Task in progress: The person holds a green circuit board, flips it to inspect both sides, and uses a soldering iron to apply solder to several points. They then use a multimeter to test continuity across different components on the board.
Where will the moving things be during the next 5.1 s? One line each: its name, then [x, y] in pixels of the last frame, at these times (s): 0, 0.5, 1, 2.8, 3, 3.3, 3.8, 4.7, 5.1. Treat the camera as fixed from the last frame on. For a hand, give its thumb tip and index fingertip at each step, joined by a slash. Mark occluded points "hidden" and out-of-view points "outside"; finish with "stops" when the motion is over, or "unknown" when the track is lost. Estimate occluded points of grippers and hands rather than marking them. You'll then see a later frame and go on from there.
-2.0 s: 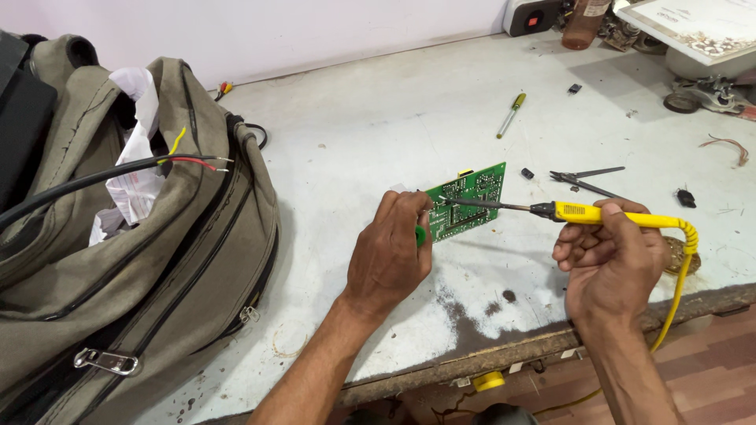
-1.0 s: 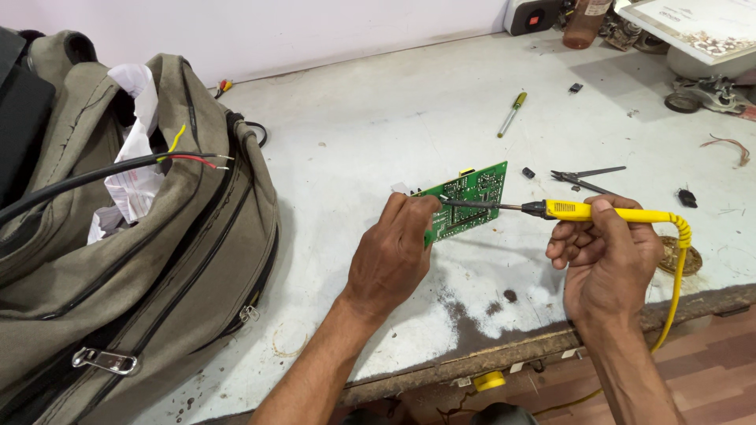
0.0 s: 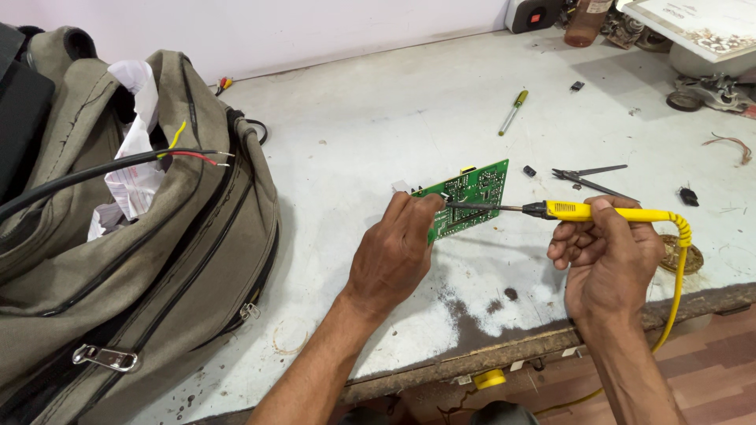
green circuit board: [465, 199] [466, 199] [468, 200] [443, 204] [457, 205] [458, 207] [481, 247] [475, 256] [475, 258]
yellow soldering iron: [571, 210] [572, 211] [574, 212] outside hidden hidden hidden hidden hidden
left hand: [423, 220]/[436, 200] [426, 217]/[437, 201] [432, 218]/[438, 206] [398, 210]/[382, 178] [419, 222]/[398, 178] [419, 233]/[403, 183] [430, 280]/[441, 220] [457, 296]/[434, 194] [453, 304]/[436, 196]
right hand: [600, 200]/[587, 204] [600, 200]/[588, 204] [604, 203]/[591, 204] outside outside [654, 123]/[660, 99] [496, 169]/[491, 165] [477, 260]/[467, 248] [467, 260]/[460, 252]

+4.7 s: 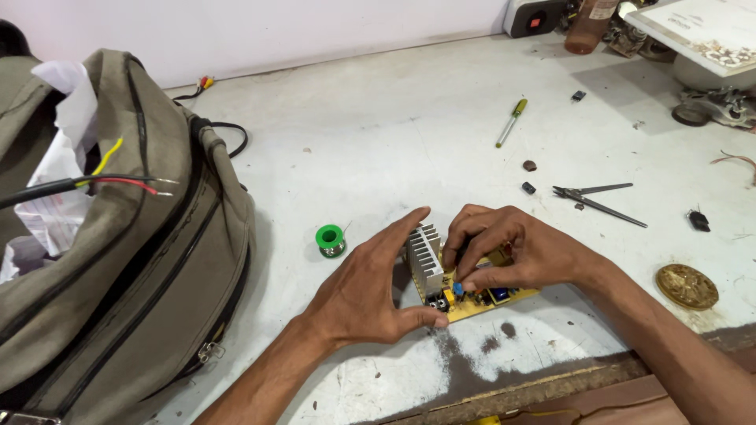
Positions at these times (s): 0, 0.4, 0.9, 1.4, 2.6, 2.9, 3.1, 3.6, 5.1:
green circuit board: [467, 289] [467, 291] [469, 293] [481, 272] [471, 240] [469, 238] [458, 224] [452, 233] [446, 253]
left hand: [445, 336]/[423, 217] [441, 345]/[425, 218] [442, 344]/[426, 219] [439, 334]/[439, 232] [439, 309]/[404, 199] [428, 295]/[405, 196] [407, 254]/[404, 201] [383, 208]/[413, 245] [374, 206]/[395, 219]
right hand: [469, 294]/[458, 280] [458, 294]/[450, 283] [457, 294]/[453, 286] [473, 217]/[465, 212] [526, 286]/[479, 137] [534, 235]/[473, 144] [543, 168]/[462, 187] [511, 149]/[474, 216] outside

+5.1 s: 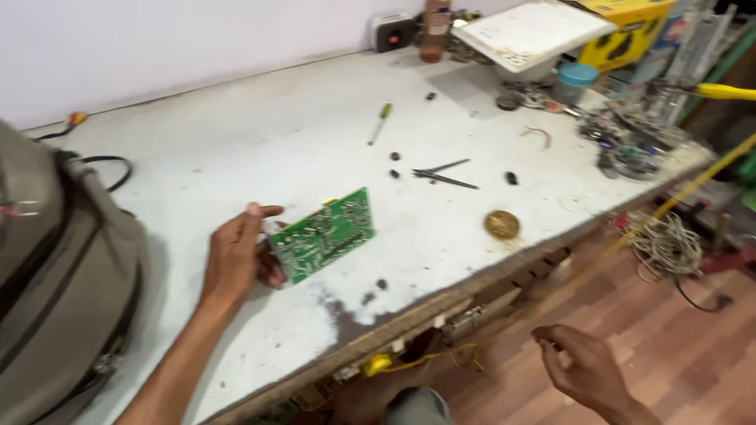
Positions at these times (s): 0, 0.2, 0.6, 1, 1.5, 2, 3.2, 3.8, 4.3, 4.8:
green circuit board: [323, 235] [347, 240] [357, 249] [330, 245] [331, 245] [329, 250] [324, 242] stops
red multimeter: hidden hidden hidden [581, 346] [581, 346] [562, 385] hidden hidden outside [174, 361]
wooden drawer: [526, 283] [526, 283] [555, 303] [579, 321] [589, 346] stops
left hand: [254, 207]/[283, 218] [274, 210]/[301, 220] [289, 219]/[312, 228] [265, 214]/[286, 223] [253, 217]/[282, 224] [242, 218]/[273, 226] outside/[353, 323] outside/[289, 390] outside [174, 280]/[197, 269]
right hand: [546, 339]/[539, 328] [567, 347]/[560, 337] [556, 324]/[551, 298] [596, 373]/[593, 361] [577, 344]/[576, 309] [582, 336]/[571, 314] [485, 400]/[487, 309] outside/[402, 386] [520, 363]/[507, 329] [461, 340]/[467, 279]

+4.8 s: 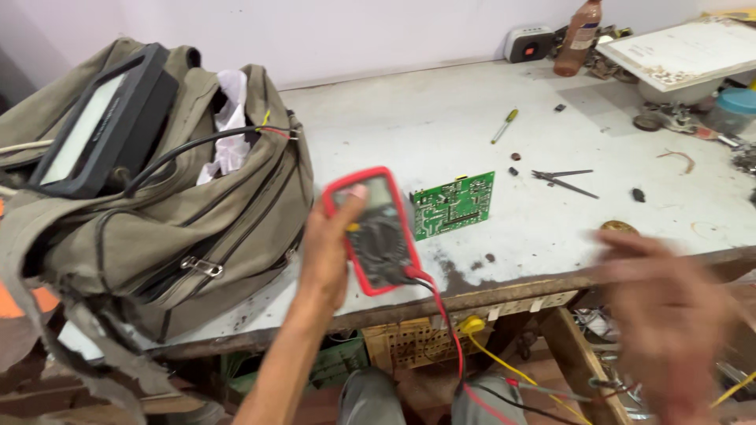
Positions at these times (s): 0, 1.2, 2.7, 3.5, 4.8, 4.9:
red multimeter: [372, 231] [601, 204] [549, 177] stops
left hand: [361, 192]/[367, 192] [532, 222]/[534, 197] [552, 194]/[549, 182] [536, 193]/[550, 180] [567, 369]/[574, 354] [569, 376]/[568, 330]
right hand: [567, 279]/[580, 235] [577, 239]/[605, 202] [545, 221]/[569, 181] [546, 223]/[579, 178] [748, 332]/outside [741, 317]/[752, 304]

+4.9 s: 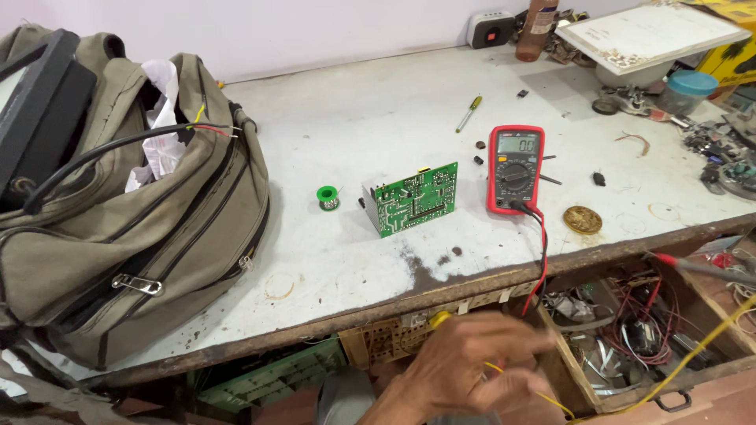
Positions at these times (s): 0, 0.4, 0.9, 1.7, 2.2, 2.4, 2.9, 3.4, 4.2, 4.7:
green circuit board: [415, 199] [415, 199] [415, 199] [413, 197] [408, 204] [406, 194] [399, 181] [402, 182] [406, 196] [406, 196]
red test probe: [697, 267] [520, 235] [336, 201] [336, 184] [345, 197] [345, 195] [342, 189] [346, 189] [333, 181] [316, 183]
black test probe: hidden [442, 251] [508, 155] [459, 139] [452, 159] [458, 147] [462, 152] [467, 151] [449, 157] [447, 156]
left hand: [540, 378]/[539, 330] [477, 296]/[457, 238] [324, 196]/[344, 175] [358, 175]/[355, 156] [373, 203]/[359, 169] [374, 213]/[358, 164] [367, 209]/[345, 157] [364, 205]/[349, 158] [345, 180]/[345, 154] [345, 177]/[346, 164]
right hand: [706, 305]/[716, 292] [444, 327]/[455, 305] [486, 187]/[487, 172] [446, 154]/[447, 147] [448, 181]/[445, 172] [453, 183]/[450, 178] [448, 190]/[445, 188] [448, 190]/[447, 187] [442, 168]/[439, 162] [440, 167]/[434, 162]

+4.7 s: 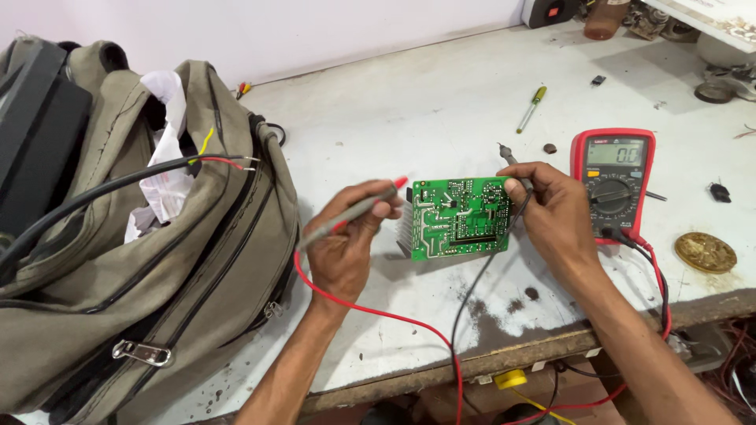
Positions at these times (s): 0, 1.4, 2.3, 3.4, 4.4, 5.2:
red test probe: [352, 213] [378, 201] stops
black test probe: [515, 168] [565, 218] [532, 256] [528, 255] [522, 254] [519, 253]
left hand: [388, 205]/[389, 187] [411, 207]/[422, 195] stops
right hand: [505, 182]/[497, 175] [559, 210]/[562, 196] [505, 244]/[500, 230] [501, 243]/[497, 230] [494, 246]/[490, 229] [491, 244]/[487, 228]

